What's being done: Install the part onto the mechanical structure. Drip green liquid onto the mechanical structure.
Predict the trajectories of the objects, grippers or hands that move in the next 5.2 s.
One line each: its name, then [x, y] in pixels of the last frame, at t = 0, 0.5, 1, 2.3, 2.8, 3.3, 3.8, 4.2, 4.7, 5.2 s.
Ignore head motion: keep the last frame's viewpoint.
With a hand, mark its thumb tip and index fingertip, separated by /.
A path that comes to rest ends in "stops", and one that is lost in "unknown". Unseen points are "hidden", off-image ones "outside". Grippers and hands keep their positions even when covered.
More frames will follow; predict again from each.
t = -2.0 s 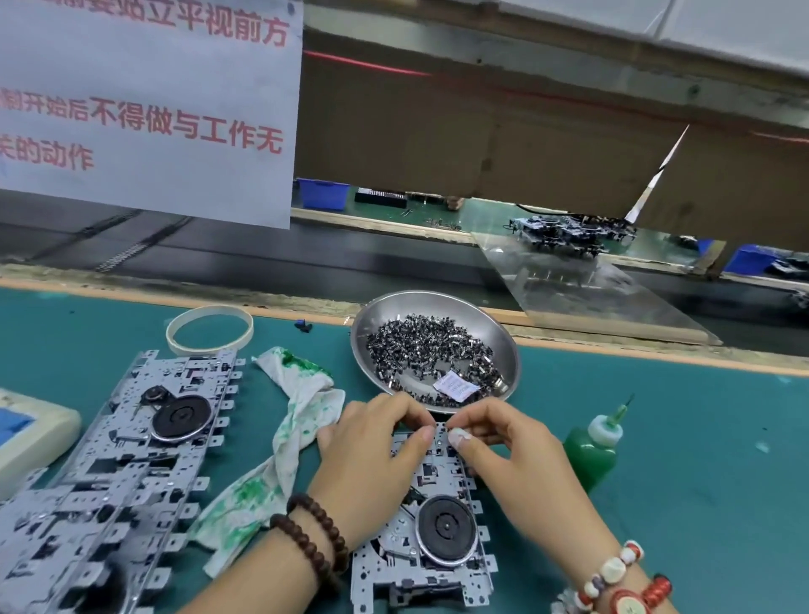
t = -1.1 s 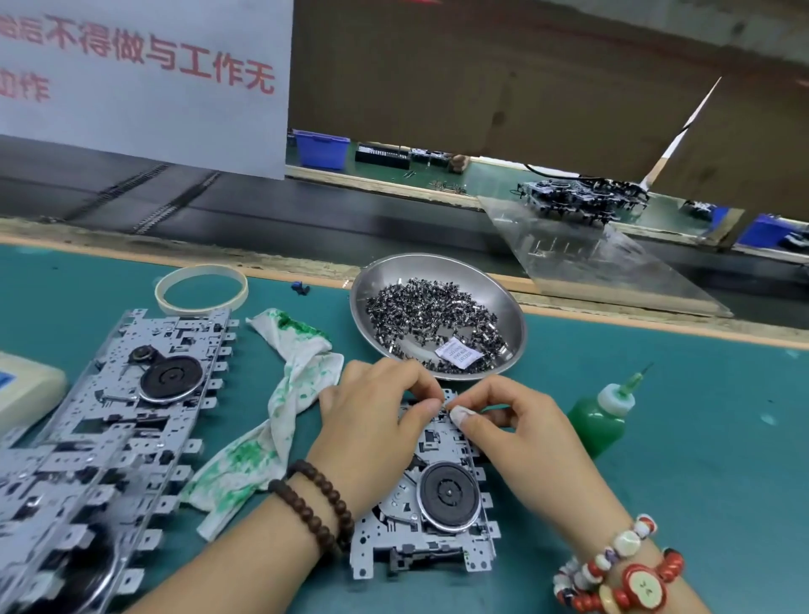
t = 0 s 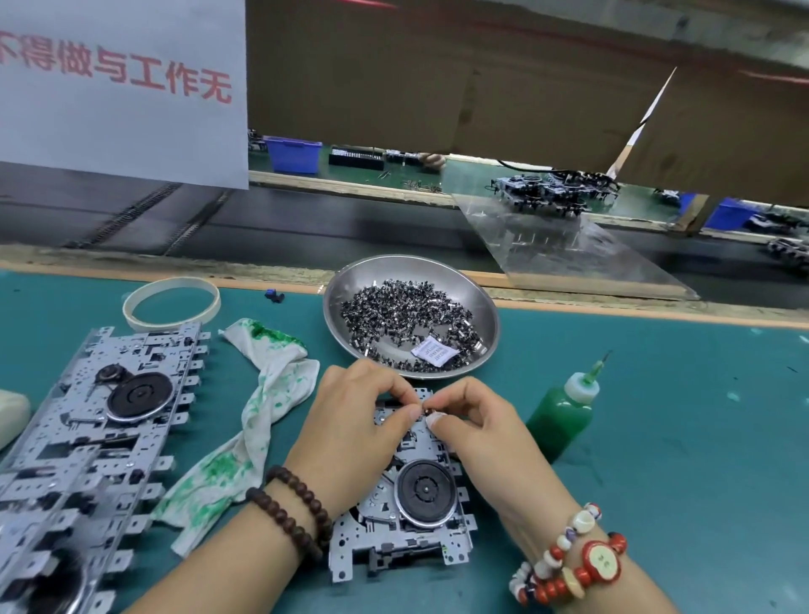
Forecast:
grey metal mechanism with black flywheel: [402, 489] [401, 489] [401, 485] [426, 485] stops
green squeeze bottle with nozzle: [560, 418] [560, 418] [560, 418] [554, 381] [541, 385] [540, 385] [540, 384] [542, 382] [545, 382] [550, 379]
left hand: [425, 398]/[423, 410] [412, 413]/[430, 418] [403, 393]/[433, 389] [391, 398]/[406, 413] stops
right hand: [423, 414]/[422, 407] [423, 414]/[431, 393] [556, 372]/[559, 367] [556, 376]/[544, 369] [533, 380]/[527, 374] [524, 372]/[521, 377] [523, 378]/[517, 375] [531, 382]/[520, 377] [533, 380]/[521, 373] [538, 377]/[528, 374]

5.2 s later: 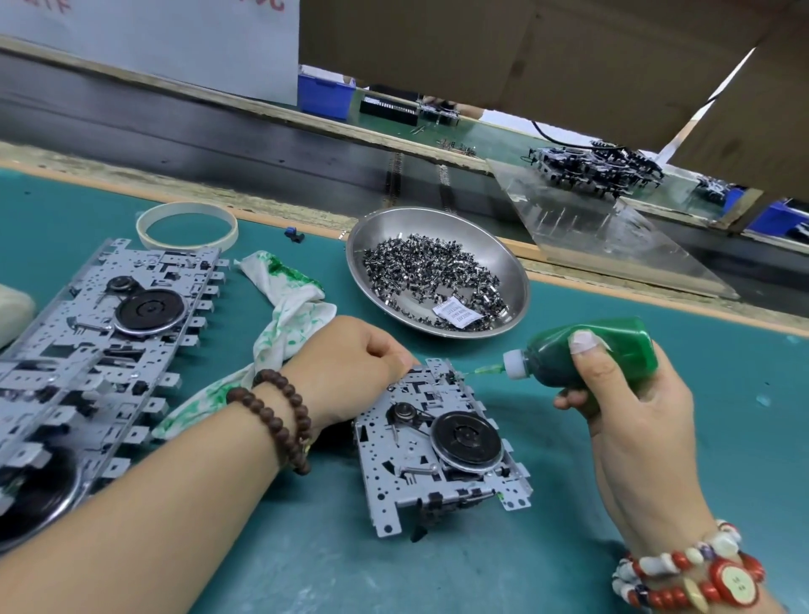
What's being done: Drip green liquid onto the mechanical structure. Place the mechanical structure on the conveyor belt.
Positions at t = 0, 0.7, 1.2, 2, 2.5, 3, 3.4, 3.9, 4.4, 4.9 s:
grey metal mechanism with black flywheel: [439, 443] [441, 454] [441, 453] [440, 451] [426, 445] [458, 366] [589, 264] [624, 243] [586, 227] [578, 205]
green squeeze bottle with nozzle: [583, 353] [526, 387] [526, 384] [523, 385] [513, 377] [481, 387] [468, 378] stops
left hand: [414, 351]/[426, 367] [421, 344]/[433, 362] [423, 342]/[432, 361] [424, 342]/[432, 362] [409, 340]/[432, 352] [445, 262]/[474, 266] [606, 150]/[635, 167] [619, 178]/[595, 181] [563, 215]/[553, 225] [532, 215]/[534, 197]
right hand: [581, 344]/[569, 340] [524, 374]/[500, 373] [527, 379]/[489, 364] [515, 376]/[492, 370] [614, 345]/[523, 364] [507, 413]/[535, 357] [704, 313]/[695, 286] [657, 246]/[633, 258] [607, 221]/[605, 239] [549, 289]/[564, 294]

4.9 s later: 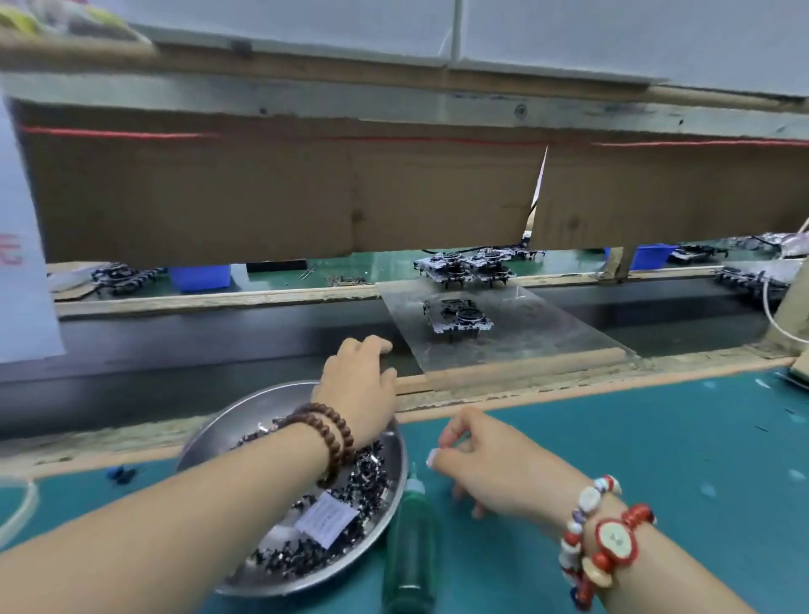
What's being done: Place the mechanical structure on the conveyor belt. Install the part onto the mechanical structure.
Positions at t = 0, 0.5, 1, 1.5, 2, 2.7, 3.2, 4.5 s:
green squeeze bottle with nozzle: [412, 551] [431, 518] [461, 508] [434, 565] stops
tiny dark metal part: hidden hidden hidden hidden hidden [321, 573] outside outside
left hand: [391, 360]/[393, 337] [162, 530]/[145, 447] outside outside outside/[140, 462] outside outside/[295, 568] outside
right hand: [425, 448]/[442, 448] [386, 558]/[435, 489] [412, 587]/[455, 539] [287, 523]/[274, 470] [253, 518]/[232, 533] [313, 573]/[305, 605] outside outside

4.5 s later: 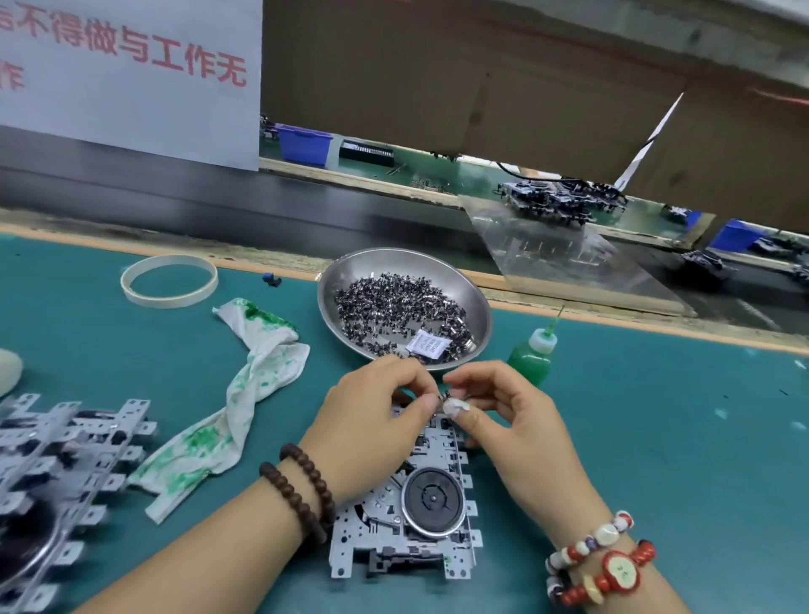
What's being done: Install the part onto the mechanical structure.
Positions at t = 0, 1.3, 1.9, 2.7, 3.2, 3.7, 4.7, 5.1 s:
grey metal mechanism with black flywheel: [407, 496] [411, 495] [413, 491] [421, 493] [421, 491] [421, 493] [428, 495] [432, 494]
tiny dark metal part: [444, 396] [443, 403] [440, 415] [439, 411] [439, 410] [441, 415] [449, 415] hidden
left hand: [437, 391]/[441, 407] [417, 388]/[433, 391] [414, 386]/[436, 395] [440, 401]/[439, 413] [436, 399]/[438, 413] [436, 400]/[440, 413] [452, 414]/[457, 419] [449, 401]/[456, 410]
right hand: [438, 405]/[442, 389] [441, 407]/[443, 411] [437, 417]/[441, 417] [436, 412]/[444, 422] [436, 410]/[443, 421] [438, 416]/[441, 419] [442, 416]/[440, 402] [533, 377]/[547, 367]

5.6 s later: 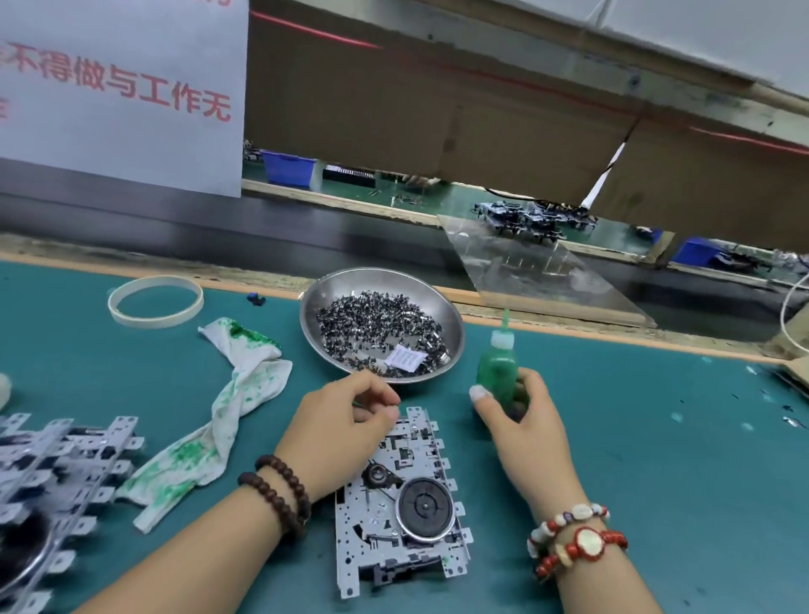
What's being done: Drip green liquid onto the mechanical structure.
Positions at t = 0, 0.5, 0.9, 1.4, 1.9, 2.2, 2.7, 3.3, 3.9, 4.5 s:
grey metal mechanism with black flywheel: [401, 501] [410, 493] [411, 487] [411, 488] [412, 486] [412, 486] [410, 478] [404, 472] [407, 487] [407, 483]
green squeeze bottle with nozzle: [498, 377] [518, 369] [521, 392] [515, 395] [514, 396] [517, 396] [520, 397] [527, 400] [475, 419] [468, 425]
left hand: [397, 403]/[402, 406] [395, 402]/[398, 418] [393, 399]/[395, 418] [393, 399]/[396, 419] [393, 399]/[393, 420] [392, 398]/[392, 416] [392, 397]/[394, 419] [394, 399]/[396, 419] [400, 395]/[400, 411] [400, 393]/[400, 410]
right hand: [472, 382]/[484, 379] [532, 369]/[530, 367] [516, 370]/[515, 385] [511, 374]/[511, 391] [491, 370]/[506, 383] [500, 376]/[510, 391] [483, 370]/[508, 375] [508, 371]/[511, 374] [451, 401]/[449, 396] [448, 414]/[438, 398]

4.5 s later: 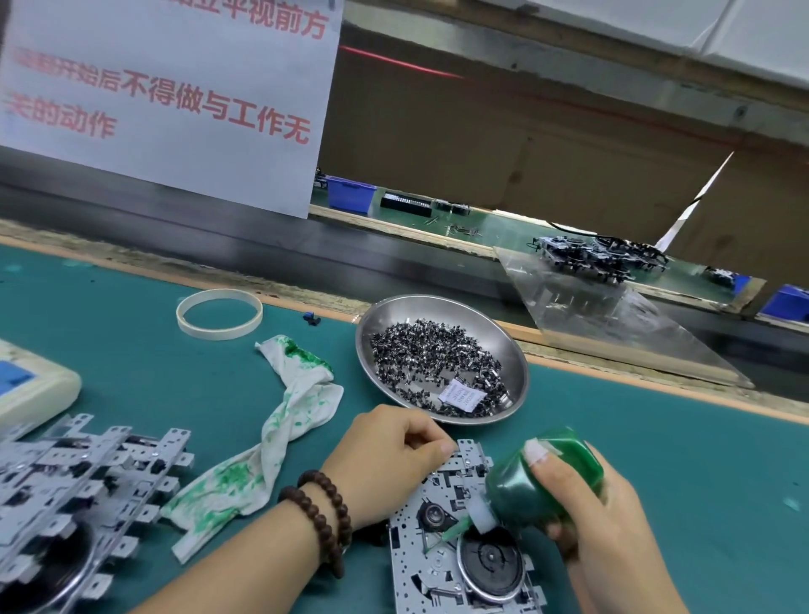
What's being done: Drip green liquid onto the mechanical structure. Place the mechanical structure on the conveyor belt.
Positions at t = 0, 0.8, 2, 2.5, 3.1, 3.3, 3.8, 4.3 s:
grey metal mechanism with black flywheel: [461, 544] [453, 529] [604, 357] [602, 316] [581, 314] [579, 299] stops
green squeeze bottle with nozzle: [538, 485] [561, 447] hidden [546, 429] [546, 429] [546, 429] [571, 442] [552, 443]
left hand: [458, 436]/[456, 455] [453, 437]/[453, 460] [625, 271]/[636, 283] [612, 256]/[611, 272] [595, 275]/[570, 255] [556, 308]/[552, 296] [477, 351]/[479, 345] [217, 365]/[194, 282]
right hand: [528, 473]/[507, 449] [585, 438]/[549, 430] [700, 339]/[672, 352] [645, 314]/[626, 320] [621, 301]/[619, 319] [592, 355]/[616, 375] [542, 414]/[576, 428] [543, 449]/[596, 423]

